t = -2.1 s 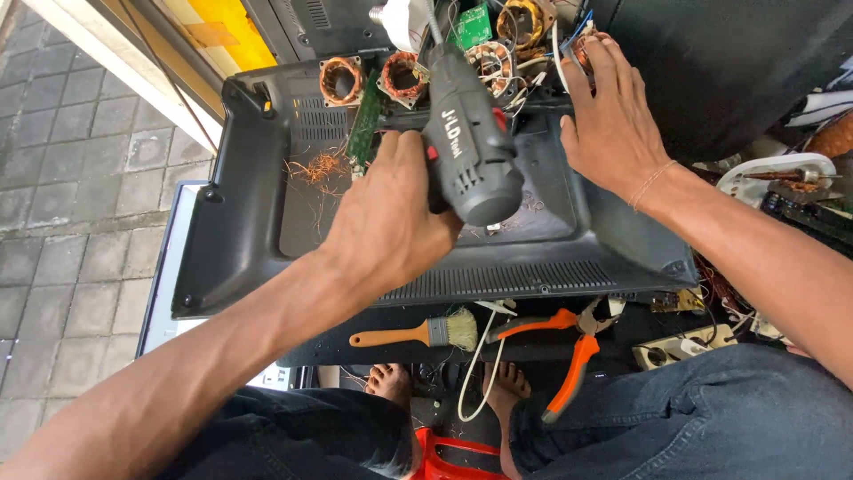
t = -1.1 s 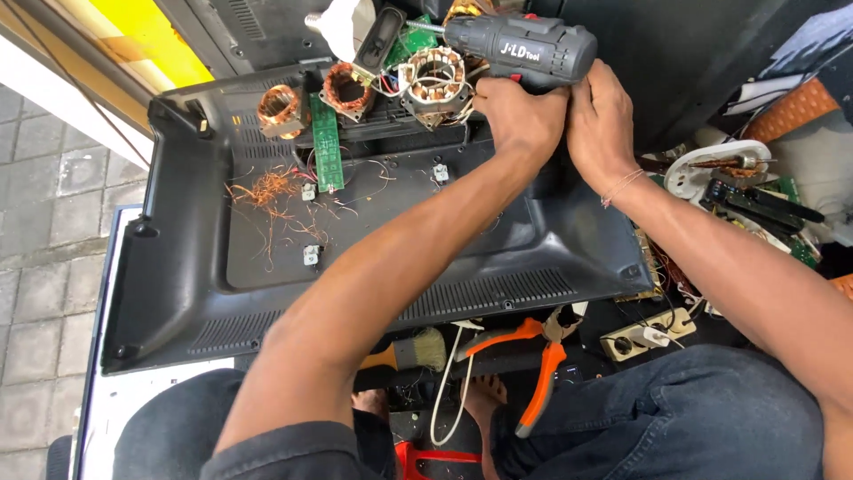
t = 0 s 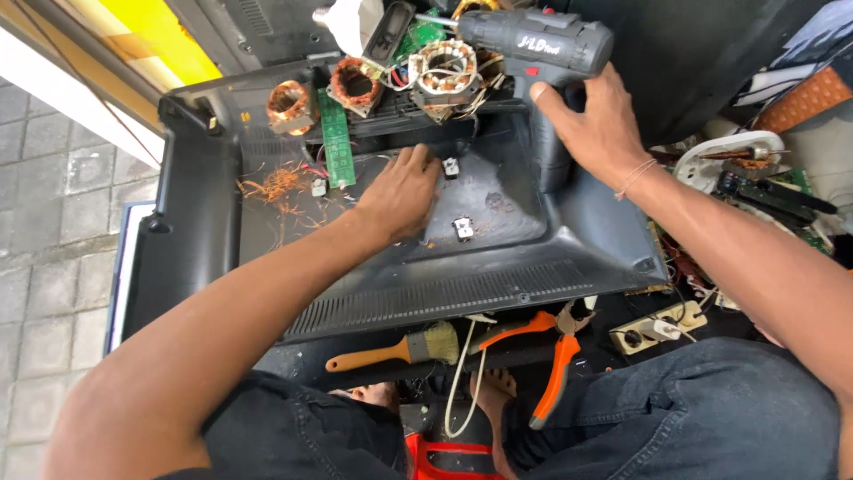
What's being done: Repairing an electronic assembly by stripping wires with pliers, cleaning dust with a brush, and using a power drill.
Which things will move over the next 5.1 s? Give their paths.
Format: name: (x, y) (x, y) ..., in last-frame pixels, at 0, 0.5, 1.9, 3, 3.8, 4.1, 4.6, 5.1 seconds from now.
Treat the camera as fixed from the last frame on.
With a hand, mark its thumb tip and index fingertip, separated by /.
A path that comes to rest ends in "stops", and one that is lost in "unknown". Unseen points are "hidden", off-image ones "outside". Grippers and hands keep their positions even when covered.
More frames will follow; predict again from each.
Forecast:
orange-handled paintbrush: (401, 351) (401, 351) (401, 351) (401, 351) (412, 342) (436, 370) (470, 171) hidden
left hand: (439, 193)/(433, 174) (432, 193)/(436, 181) (416, 235)/(389, 243) (438, 223)/(446, 225) (366, 393)/(369, 378) (414, 389)/(399, 389) (414, 211)/(442, 172) (486, 137)/(486, 138)
right hand: (541, 89)/(555, 59) (539, 89)/(547, 61) (540, 94)/(551, 82) (539, 90)/(552, 90) (537, 90)/(549, 100) (537, 90)/(548, 107) (537, 90)/(548, 96) (540, 91)/(548, 90)

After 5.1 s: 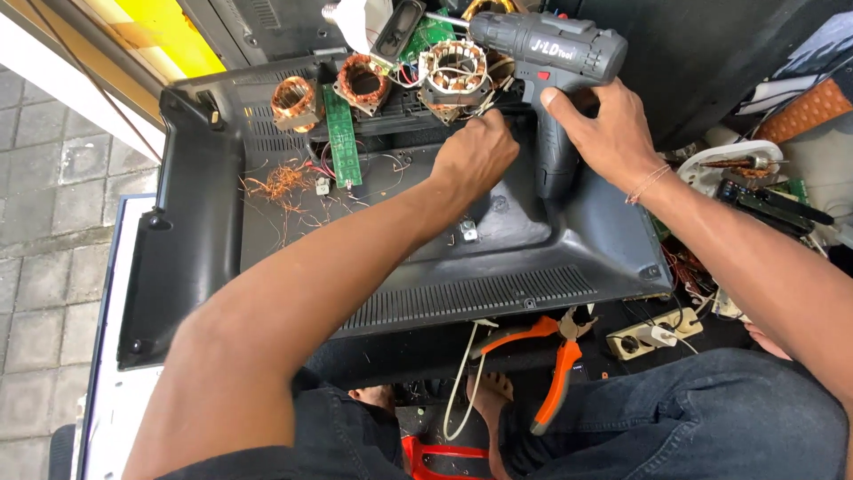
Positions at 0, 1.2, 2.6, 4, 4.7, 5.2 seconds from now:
orange-handled paintbrush: hidden (511, 159) (507, 234) hidden hidden hidden
left hand: (490, 140)/(489, 141) (489, 175)/(494, 184) (475, 237)/(478, 256) (421, 261)/(428, 272) (398, 277)/(399, 283) (399, 293)/(398, 292)

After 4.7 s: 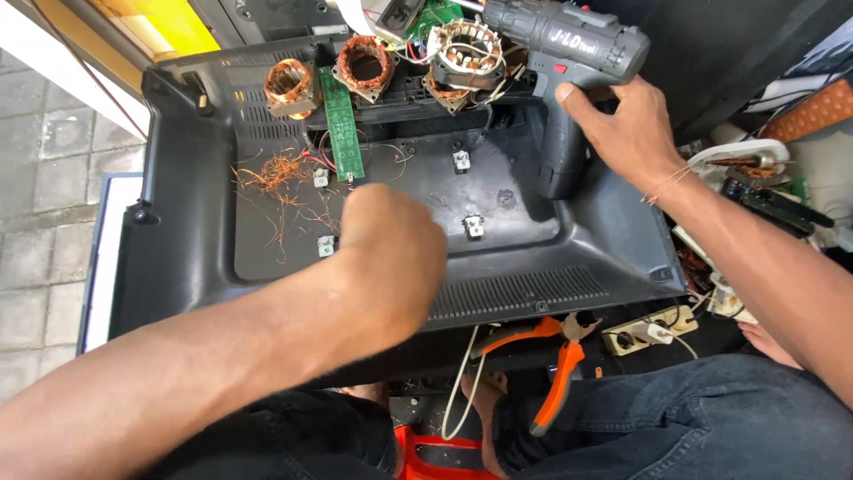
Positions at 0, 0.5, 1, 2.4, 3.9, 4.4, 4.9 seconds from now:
orange-handled paintbrush: hidden hidden (512, 256) hidden (398, 268) (433, 238) (405, 229)
left hand: (404, 275)/(404, 280) (405, 293)/(403, 291) (486, 252)/(479, 266) (438, 290)/(437, 316) (338, 262)/(349, 287) (381, 245)/(378, 280) (368, 203)/(371, 214)
right hand: (564, 91)/(573, 92) (563, 92)/(573, 97) (563, 91)/(572, 100) (563, 90)/(574, 107) (563, 91)/(571, 101) (561, 94)/(575, 115) (561, 92)/(574, 110)

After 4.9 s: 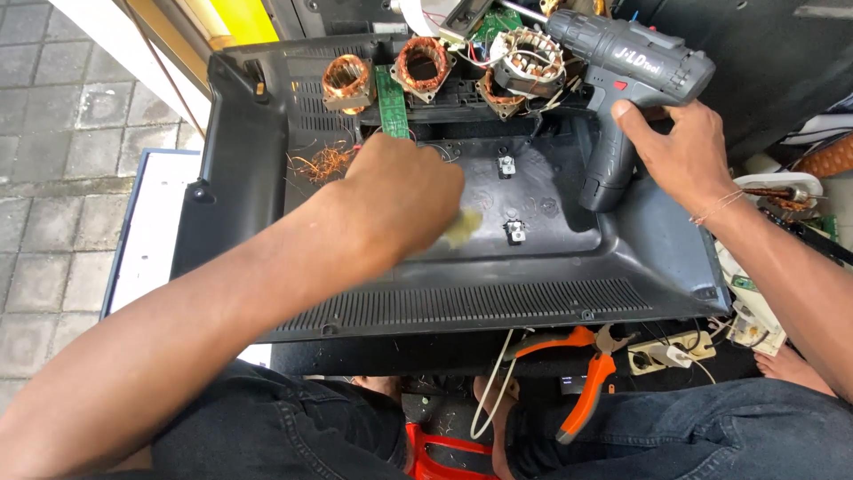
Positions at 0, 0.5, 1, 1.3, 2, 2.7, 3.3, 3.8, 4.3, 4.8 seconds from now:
grey cordless drill: (629, 80) (633, 79) (635, 80) (634, 82) (634, 77) (632, 80) (628, 84) (601, 100) stops
orange-handled paintbrush: (456, 227) (479, 204) (502, 180) (506, 184) (513, 190) (327, 198) (292, 196) (299, 187) (299, 203) (224, 197)
tangle of copper wire scraps: (325, 164) (325, 164) (325, 164) (325, 164) (325, 164) (321, 155) (299, 182) (301, 195) (309, 199) (336, 234)
left hand: (423, 198)/(423, 209) (407, 201)/(392, 232) (459, 202)/(456, 219) (434, 208)/(428, 202) (492, 200)/(491, 210) (293, 185)/(300, 184) (250, 186)/(261, 183) (248, 168)/(257, 185) (248, 202)/(257, 208) (219, 211)/(170, 247)
right hand: (619, 108)/(627, 127) (622, 106)/(629, 121) (622, 107)/(626, 122) (624, 111)/(629, 120) (623, 108)/(638, 134) (623, 109)/(630, 110) (627, 111)/(694, 68) (671, 83)/(749, 17) (353, 264)/(331, 129) (331, 179)/(314, 189)

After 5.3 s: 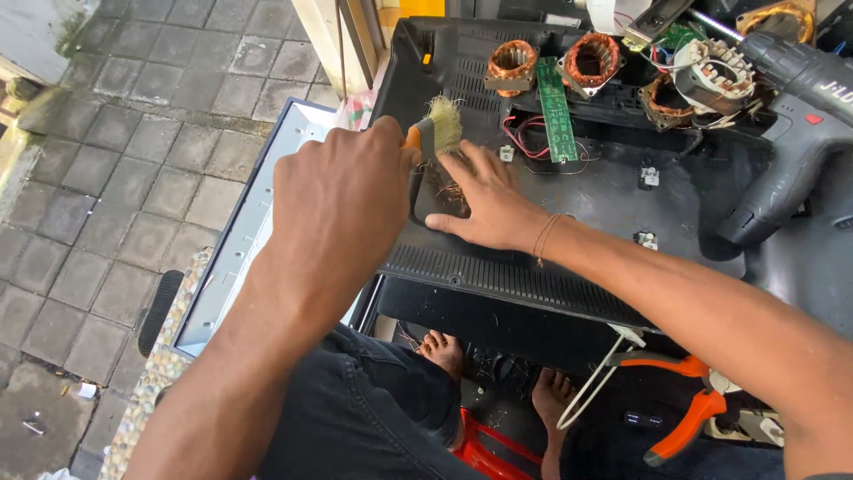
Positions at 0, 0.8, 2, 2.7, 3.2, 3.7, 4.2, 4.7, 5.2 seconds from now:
orange-handled paintbrush: (422, 136) (427, 157) (383, 142) hidden hidden hidden (480, 130) (479, 110) (478, 189)
tangle of copper wire scraps: (453, 193) (461, 182) (459, 233) (301, 130) hidden hidden hidden hidden hidden
left hand: (408, 151)/(375, 173) (388, 160)/(389, 173) (338, 153)/(346, 167) (135, 54)/(117, 79) (215, 54)/(195, 111) (267, 20)/(245, 78) (433, 140)/(451, 135) (440, 118)/(450, 128) (435, 182)/(448, 169)
right hand: (429, 221)/(441, 153) (532, 225)/(565, 195) (460, 244)/(436, 235) (292, 138)/(281, 118) (277, 176)/(267, 139) (326, 171)/(346, 177) (547, 378)/(540, 276) (591, 318)/(552, 283) (602, 320)/(558, 280)

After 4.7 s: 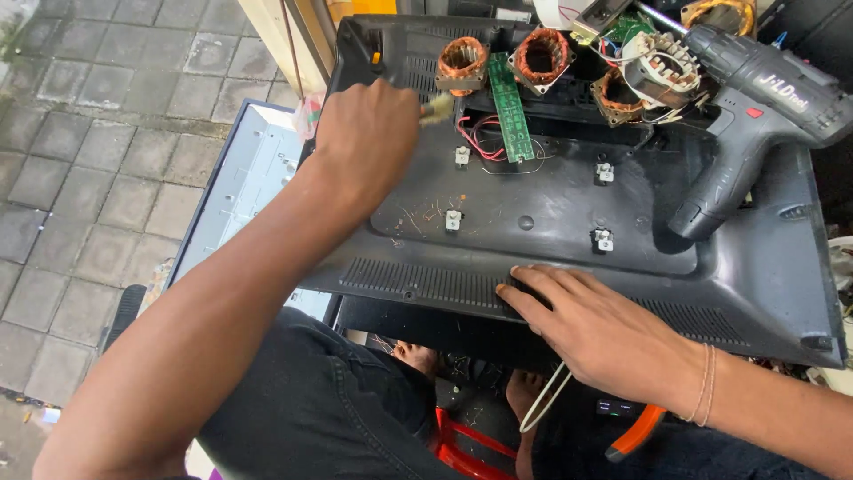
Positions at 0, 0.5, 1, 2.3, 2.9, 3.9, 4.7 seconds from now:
orange-handled paintbrush: (426, 112) (432, 193) hidden (492, 124) (491, 146) (429, 199) (330, 258)
long green circuit board: (510, 108) (510, 108) (510, 108) (514, 106) (524, 123) stops
looped red wire: (481, 137) (481, 137) (481, 137) (602, 164) (600, 142) (616, 154) (616, 154)
left hand: (386, 122)/(398, 131) (386, 188)/(401, 173) (421, 182)/(419, 194) (465, 141)/(464, 142) (468, 160)/(468, 172) (403, 177)/(403, 193) (285, 249)/(275, 262)
right hand: (544, 325)/(504, 291) (555, 325)/(510, 287) (540, 335)/(505, 288) (621, 185)/(638, 183) (628, 166)/(628, 129) (581, 216)/(583, 208) (585, 213)/(587, 205)

